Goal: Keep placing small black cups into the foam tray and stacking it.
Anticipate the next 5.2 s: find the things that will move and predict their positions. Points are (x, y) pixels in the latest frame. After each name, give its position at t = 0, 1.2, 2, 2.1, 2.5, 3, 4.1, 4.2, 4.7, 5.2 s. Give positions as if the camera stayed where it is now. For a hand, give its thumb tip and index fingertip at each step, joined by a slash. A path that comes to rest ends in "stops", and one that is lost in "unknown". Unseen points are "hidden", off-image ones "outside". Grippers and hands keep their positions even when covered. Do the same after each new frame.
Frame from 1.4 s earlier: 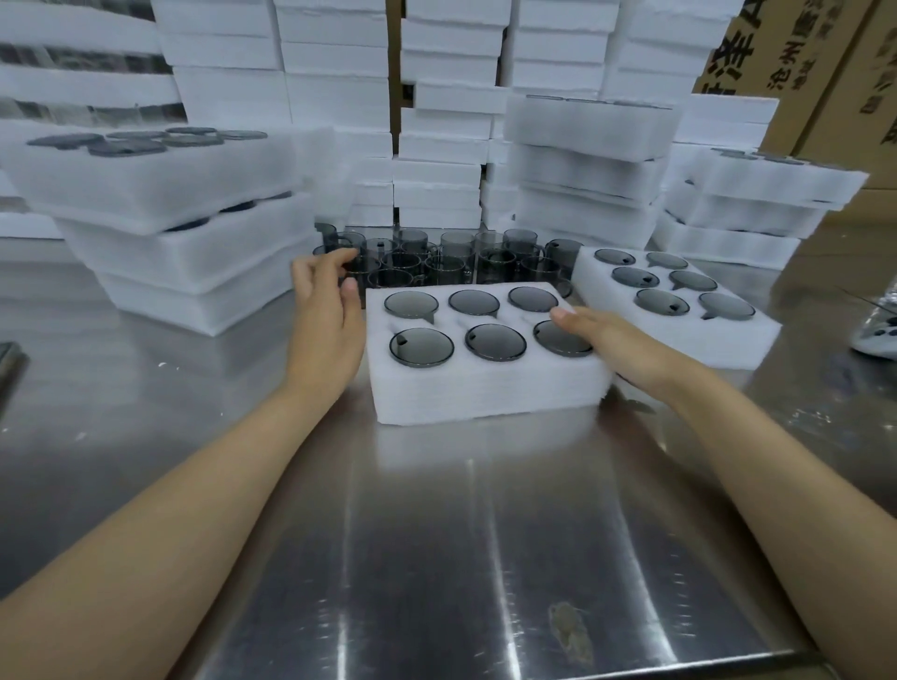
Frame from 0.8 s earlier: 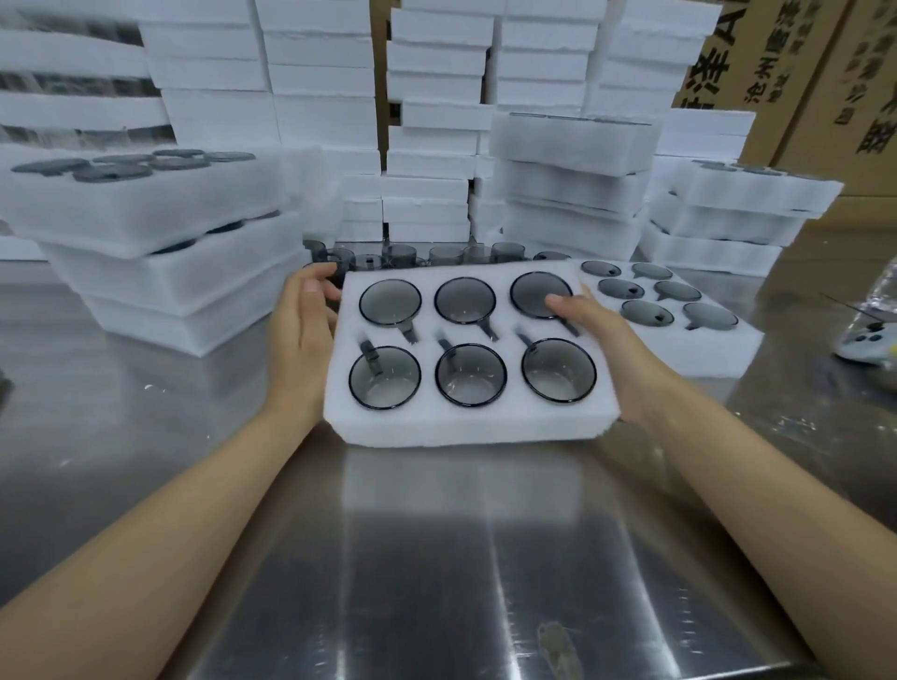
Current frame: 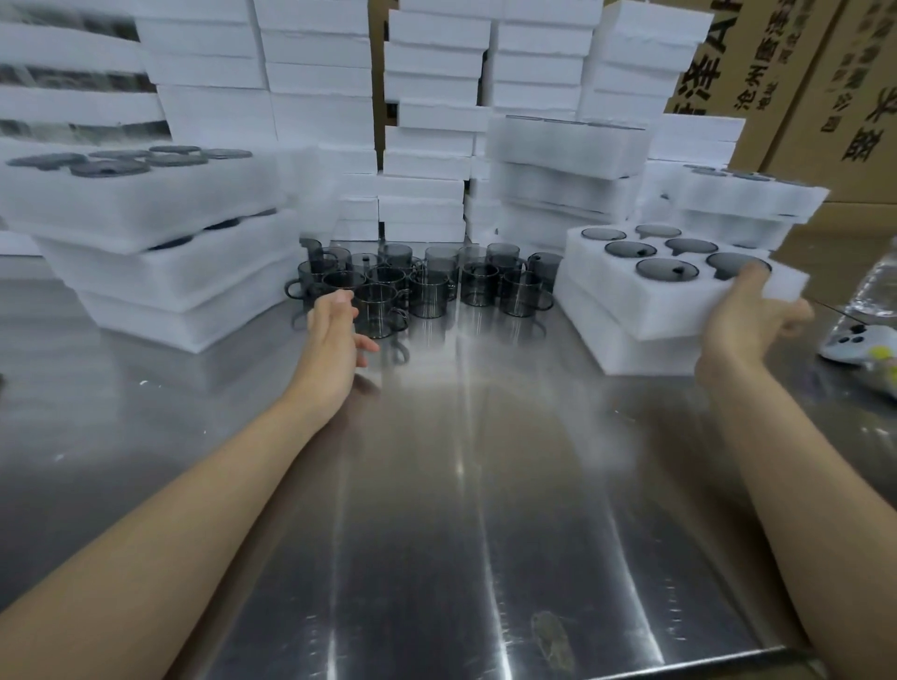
white six-slot foam tray: (308, 179) (308, 179) (227, 119) (273, 90) (345, 182) (364, 346) (425, 406) (425, 406) (431, 396) (453, 380)
small black glass cup: hidden hidden hidden hidden hidden hidden (513, 295) (513, 294) (511, 259) (381, 283)
left hand: (335, 292)/(351, 292) (360, 294)/(381, 305) (376, 330)/(382, 296) (370, 330)/(378, 293) (300, 299)/(305, 274) (228, 272)/(284, 274) (336, 343)/(369, 314) (336, 344)/(369, 314) (338, 332)/(365, 308) (357, 317)/(374, 311)
right hand: (762, 265)/(781, 291) (368, 231)/(352, 185) (311, 170)/(316, 149) (325, 157)/(332, 140) (430, 281)/(431, 254) (536, 280)/(503, 278) (508, 327)/(502, 275) (497, 323)/(495, 288) (522, 285)/(521, 279) (395, 264)/(390, 267)

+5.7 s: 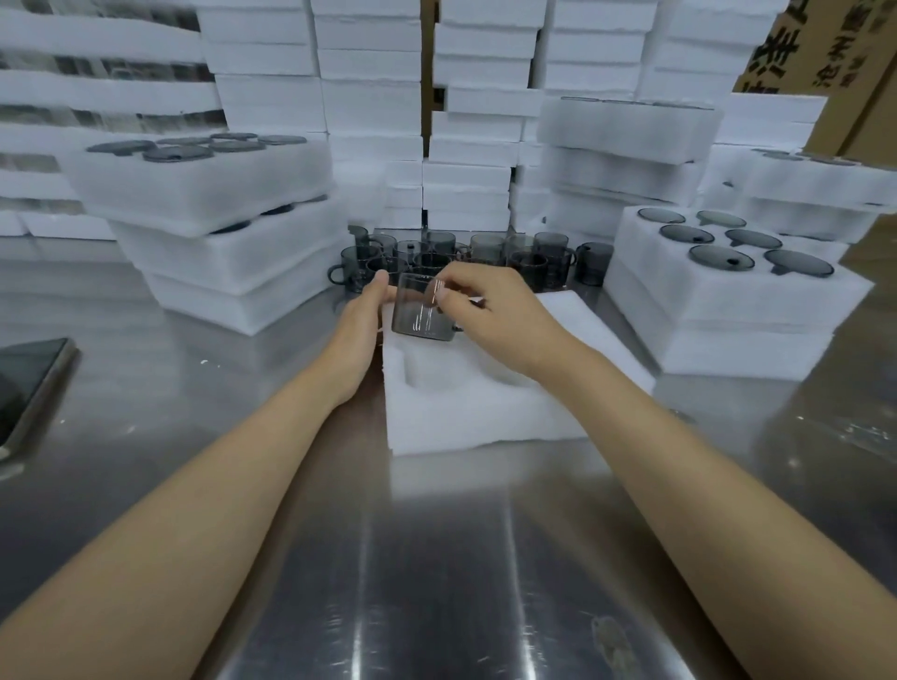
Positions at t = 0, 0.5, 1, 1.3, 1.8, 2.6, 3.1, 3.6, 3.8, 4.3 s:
white six-slot foam tray: (502, 372) (501, 372) (502, 373) (502, 372) (503, 373) (455, 435) (465, 403) (496, 372) stops
small black glass cup: (423, 307) (420, 307) (420, 306) (420, 318) (424, 319) (402, 337) (402, 326) (408, 321) stops
small black glass cup: hidden hidden hidden hidden hidden (528, 272) (550, 257) (545, 223) (502, 261) (481, 300)
left hand: (384, 269)/(428, 299) (392, 262)/(430, 300) (398, 265)/(432, 296) (403, 279)/(430, 295) (420, 317)/(434, 295) (376, 343)/(428, 316) (384, 329)/(413, 296) (392, 306)/(412, 286) (396, 310)/(424, 301) (399, 296)/(423, 300)
right hand: (440, 286)/(435, 306) (423, 298)/(420, 269) (437, 291)/(429, 270) (436, 310)/(438, 316) (472, 313)/(459, 311) (493, 316)/(473, 260) (557, 285)/(554, 278) (563, 209)/(541, 235) (501, 265)/(516, 283) (470, 301)/(473, 271)

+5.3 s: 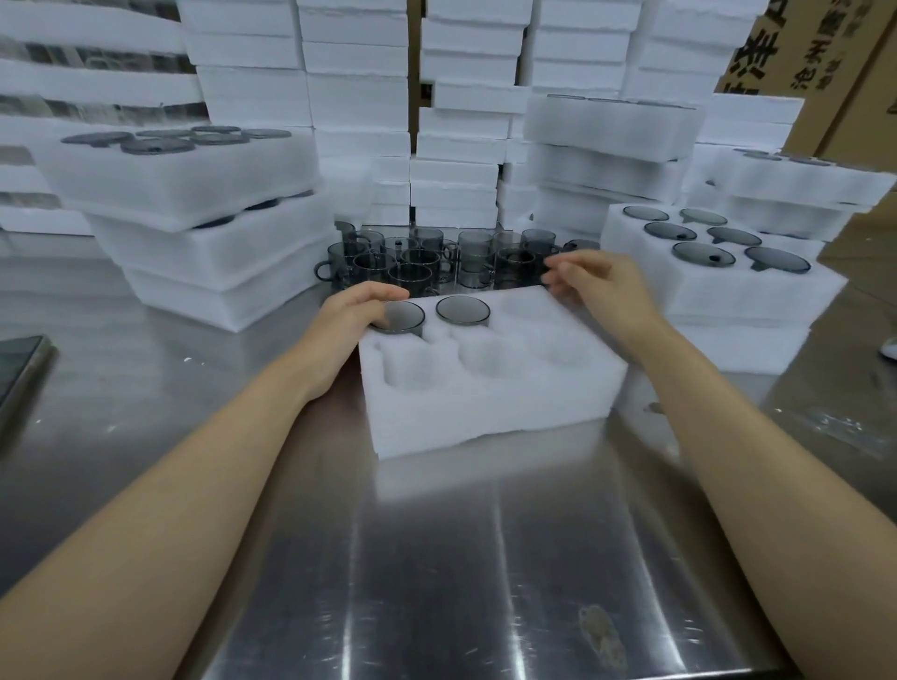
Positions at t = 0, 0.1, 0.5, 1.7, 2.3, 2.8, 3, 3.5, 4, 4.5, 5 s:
white six-slot foam tray: (485, 367) (486, 369) (480, 374) (457, 358) (458, 358) (455, 357) (456, 357) (457, 356) (458, 358) (454, 360) (440, 404)
small black glass cup: (398, 317) (398, 317) (394, 318) (370, 312) (370, 312) (370, 312) (370, 312) (370, 312) (370, 312) (370, 312) (377, 327)
small black glass cup: (462, 311) (462, 311) (463, 314) (435, 303) (435, 303) (435, 303) (435, 303) (435, 303) (435, 303) (435, 303) (451, 335)
small black glass cup: hidden hidden hidden (574, 266) (571, 272) (562, 267) (528, 243) (494, 279) (493, 295) (490, 296) (525, 345)
left hand: (383, 318)/(411, 298) (384, 318)/(409, 300) (380, 315)/(390, 301) (354, 299)/(367, 298) (355, 301)/(368, 299) (356, 301)/(371, 299) (356, 300)/(372, 299) (356, 301)/(367, 299) (356, 300)/(367, 297) (350, 309)/(369, 302) (359, 319)/(394, 318)
right hand: (560, 269)/(544, 266) (567, 295)/(552, 292) (517, 275)/(515, 251) (561, 294)/(571, 286) (555, 295)/(560, 282) (576, 261)/(563, 269) (550, 247)/(533, 254) (512, 283)/(498, 277) (486, 316)/(473, 280) (561, 286)/(550, 269) (546, 292)/(536, 234)

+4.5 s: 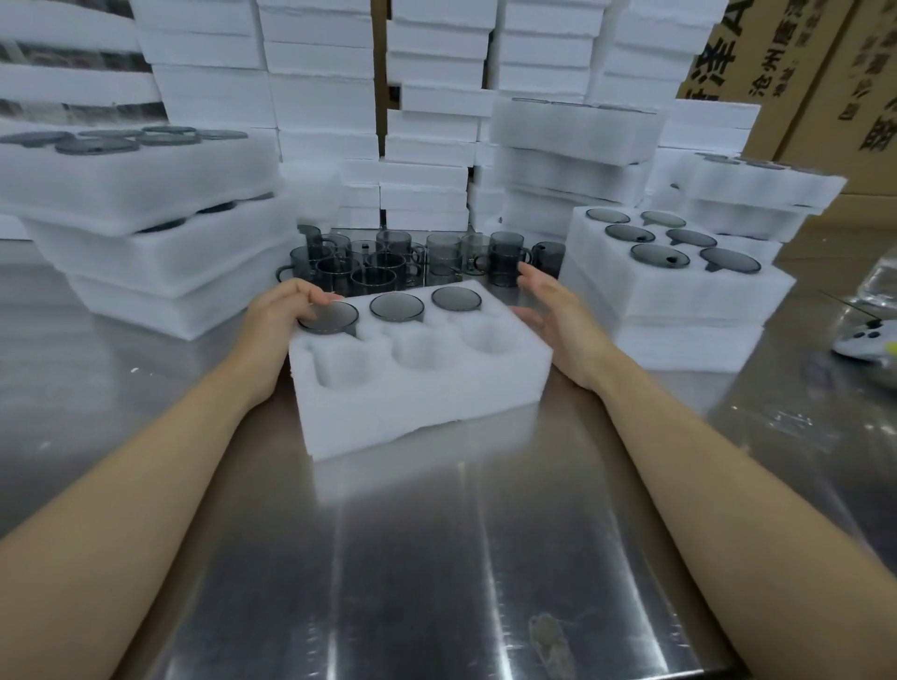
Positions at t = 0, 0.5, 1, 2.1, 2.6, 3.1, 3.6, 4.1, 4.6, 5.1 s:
white six-slot foam tray: (418, 365) (403, 410) (414, 399) (419, 358) (421, 359) (418, 360) (419, 360) (421, 363) (419, 358) (419, 356)
small black glass cup: (397, 307) (413, 338) (418, 332) (397, 301) stops
small black glass cup: (455, 299) (490, 348) (492, 339) (454, 294) stops
small black glass cup: (506, 259) (506, 259) (510, 269) (485, 317) (488, 320) (486, 333) stops
small black glass cup: (547, 261) (547, 261) (547, 261) (547, 261) (547, 261) (547, 261) (547, 261) (545, 259) (519, 261) (524, 264)
left hand: (310, 314)/(327, 306) (320, 323)/(353, 323) (329, 314)/(348, 296) (312, 299)/(316, 279) (311, 299)/(315, 280) (321, 295)/(318, 281) (317, 299)/(323, 280) (324, 296)/(330, 273) (325, 294)/(332, 273) (318, 300)/(323, 278)
right hand: (525, 288)/(514, 271) (513, 294)/(502, 236) (526, 284)/(514, 283) (478, 283)/(489, 306) (476, 293)/(470, 296) (454, 335)/(447, 322) (519, 295)/(516, 278) (527, 284)/(533, 254) (525, 279)/(524, 272) (537, 276)/(535, 273)

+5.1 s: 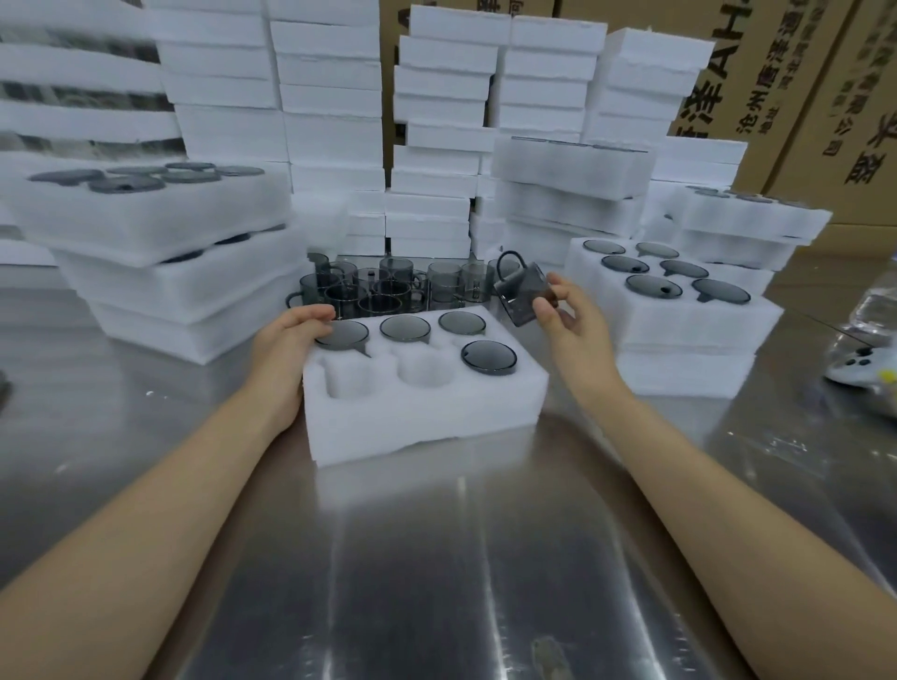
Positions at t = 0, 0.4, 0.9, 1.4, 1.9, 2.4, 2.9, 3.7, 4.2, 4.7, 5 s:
white six-slot foam tray: (423, 381) (424, 381) (426, 380) (425, 380) (425, 380) (410, 423) (414, 421) (458, 387) stops
small black glass cup: (342, 335) (342, 335) (342, 335) (342, 335) (342, 335) (350, 346) (352, 343) (365, 344) stops
small black glass cup: (405, 328) (405, 328) (405, 328) (405, 328) (405, 328) (420, 354) (422, 353) (430, 334) stops
small black glass cup: (461, 322) (461, 322) (461, 322) (461, 322) (461, 322) (487, 360) (482, 359) (483, 329) stops
small black glass cup: (489, 358) (489, 358) (489, 358) (489, 358) (489, 358) (489, 418) (485, 414) (517, 364) stops
small black glass cup: (524, 293) (462, 306) (417, 354) (421, 364) (425, 367) (404, 407) (403, 403) (459, 375) stops
small black glass cup: hidden hidden (440, 286) (440, 286) (440, 286) (440, 286) (449, 285) (498, 269) (395, 333) (375, 346) (370, 368)
left hand: (326, 327)/(333, 306) (329, 328)/(339, 308) (329, 329)/(339, 307) (330, 332)/(340, 311) (327, 338)/(342, 310) (332, 347)/(363, 314) (333, 341)/(359, 307) (359, 339)/(368, 310) (357, 377)/(387, 316) (352, 376)/(389, 337) (351, 367)/(385, 313)
right hand: (537, 305)/(535, 302) (455, 304)/(471, 306) (425, 362)/(426, 362) (409, 417)/(401, 332) (512, 296)/(485, 299) (487, 329)/(469, 297) (487, 299)/(470, 282) (505, 255)/(504, 249) (420, 339)/(389, 308) (392, 335)/(356, 324) (361, 362)/(349, 337)

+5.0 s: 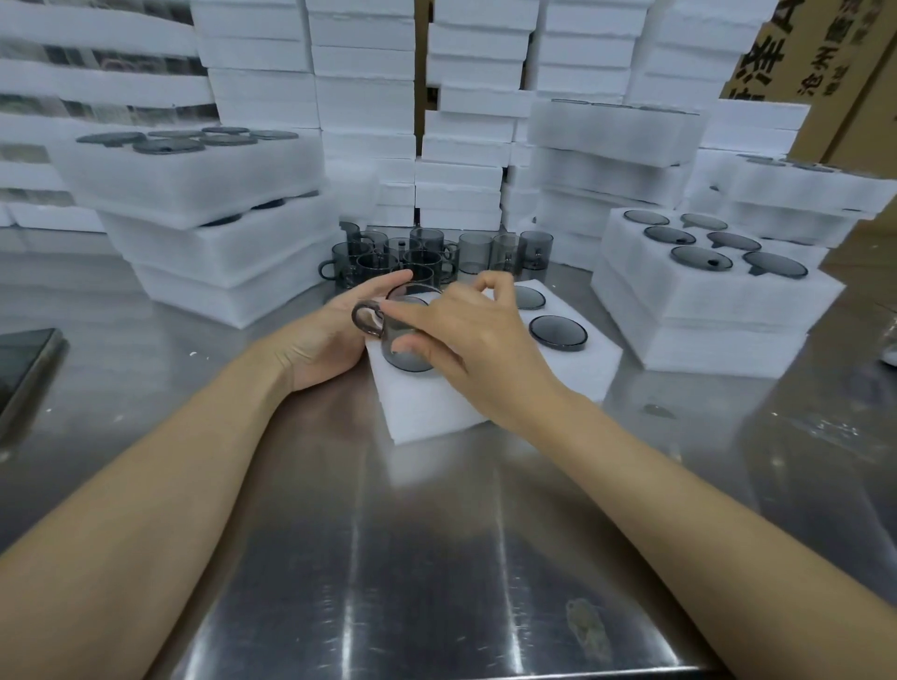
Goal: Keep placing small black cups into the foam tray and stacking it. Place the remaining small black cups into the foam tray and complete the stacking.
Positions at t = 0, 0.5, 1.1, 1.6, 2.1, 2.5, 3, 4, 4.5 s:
white six-slot foam tray: (491, 356) (489, 356) (489, 358) (488, 356) (477, 344) (442, 285) (752, 209) (666, 208) (666, 208)
small black glass cup: (401, 311) (401, 311) (401, 311) (401, 311) (388, 306) (379, 227) (667, 157) hidden hidden
small black glass cup: (465, 303) (465, 303) (465, 303) (465, 303) (451, 290) (450, 219) (734, 148) hidden hidden
small black glass cup: (524, 297) (524, 297) (524, 297) (524, 297) (515, 270) (541, 207) (775, 158) hidden hidden
small black glass cup: (558, 332) (558, 332) (558, 332) (553, 318) (549, 306) (530, 266) (824, 180) hidden hidden
small black glass cup: (497, 342) (497, 342) (497, 342) (497, 342) (483, 326) (440, 273) (733, 193) hidden hidden
small black glass cup: (411, 331) (405, 343) (422, 355) (422, 355) (405, 351) (352, 282) (695, 171) hidden hidden
left hand: (387, 333)/(420, 281) (379, 324)/(417, 280) (398, 334)/(420, 284) (395, 330)/(417, 282) (376, 322)/(404, 280) (344, 257)/(388, 262) (340, 258)/(389, 271) (408, 292)/(403, 269) (391, 288)/(388, 267)
right hand: (400, 326)/(388, 301) (380, 340)/(378, 343) (415, 314)/(389, 280) (515, 291)/(520, 283) (564, 281)/(541, 295) (567, 235)/(548, 244) (820, 183)/(877, 215) (424, 207)/(406, 179) (363, 199)/(362, 187)

